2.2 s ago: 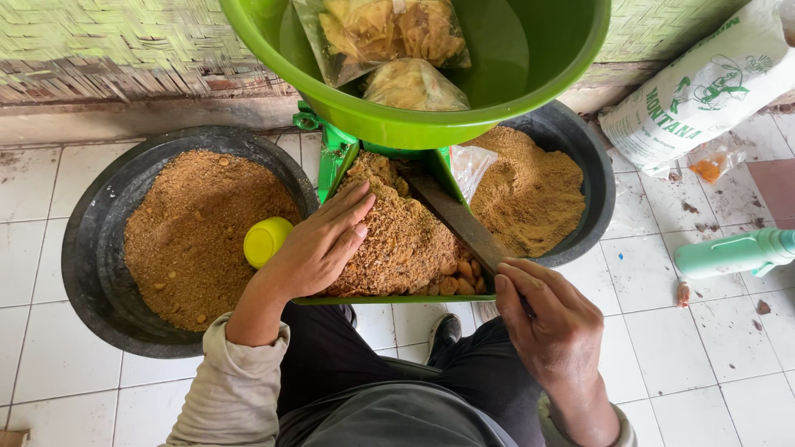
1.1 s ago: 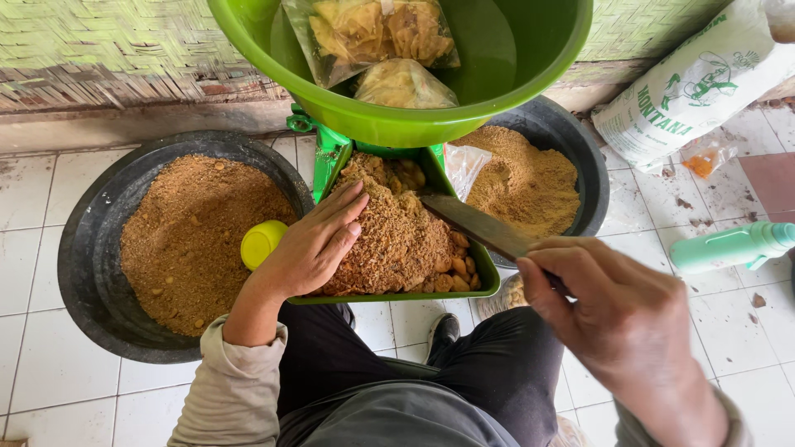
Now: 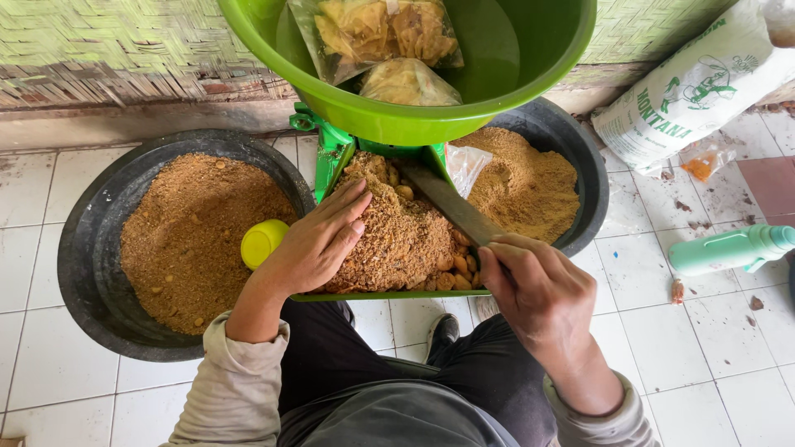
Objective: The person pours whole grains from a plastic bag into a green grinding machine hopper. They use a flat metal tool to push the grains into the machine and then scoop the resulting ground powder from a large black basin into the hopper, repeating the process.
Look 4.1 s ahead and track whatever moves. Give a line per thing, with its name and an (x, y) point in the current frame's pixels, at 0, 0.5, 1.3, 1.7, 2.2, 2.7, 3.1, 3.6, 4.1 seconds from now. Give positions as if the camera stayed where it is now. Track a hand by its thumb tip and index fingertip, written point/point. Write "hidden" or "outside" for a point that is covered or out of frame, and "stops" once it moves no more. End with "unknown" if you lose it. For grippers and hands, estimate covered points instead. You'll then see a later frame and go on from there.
long flat dark pushing tool: (455, 209) (460, 220) (466, 225) (460, 220) (477, 232) (482, 235) stops
left hand: (359, 228)/(367, 191) (360, 229)/(367, 193) (359, 230)/(367, 193) (357, 229)/(366, 193) (372, 176)/(367, 163) (396, 194)/(390, 193) (391, 178)/(385, 179) (386, 187)/(387, 183) (419, 187)/(416, 182)
right hand: (490, 260)/(507, 263) (485, 264)/(501, 263) (496, 275)/(517, 273) (491, 267)/(511, 269) (508, 274)/(531, 279) (505, 275)/(529, 283) (505, 275)/(527, 281) (502, 280)/(527, 284) (506, 274)/(529, 278)

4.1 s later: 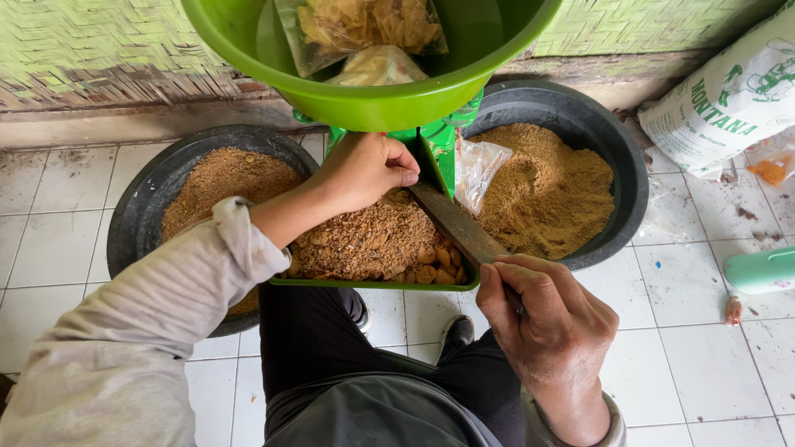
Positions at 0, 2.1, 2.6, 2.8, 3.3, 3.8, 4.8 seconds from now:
long flat dark pushing tool: (461, 230) (493, 213) (433, 212) (428, 203) (455, 226) (424, 200) (421, 200)
left hand: (414, 179)/(412, 175) (142, 329)/(124, 325) (316, 235)/(310, 173) (339, 224)/(334, 176) (349, 233)/(342, 190) (355, 239)/(342, 194) (358, 241)/(340, 191)
right hand: (480, 269)/(503, 275) (559, 250)/(570, 251) (465, 270)/(480, 267) (455, 258)/(470, 255) (481, 262)/(503, 261) (451, 257)/(466, 253) (440, 262)/(450, 251)

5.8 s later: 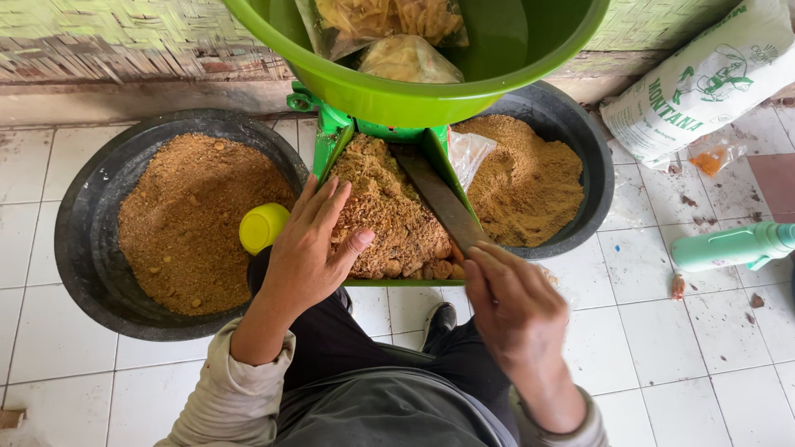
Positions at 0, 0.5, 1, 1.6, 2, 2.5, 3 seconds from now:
long flat dark pushing tool: (442, 201) (470, 213) (444, 200) (451, 214) (442, 209) (432, 194) (512, 229)
right hand: (470, 262)/(478, 253) (503, 256)/(512, 250) (467, 269)/(479, 259) (471, 274)/(483, 273) (461, 259)/(474, 257) (443, 251)/(452, 233) (573, 275)/(593, 279)

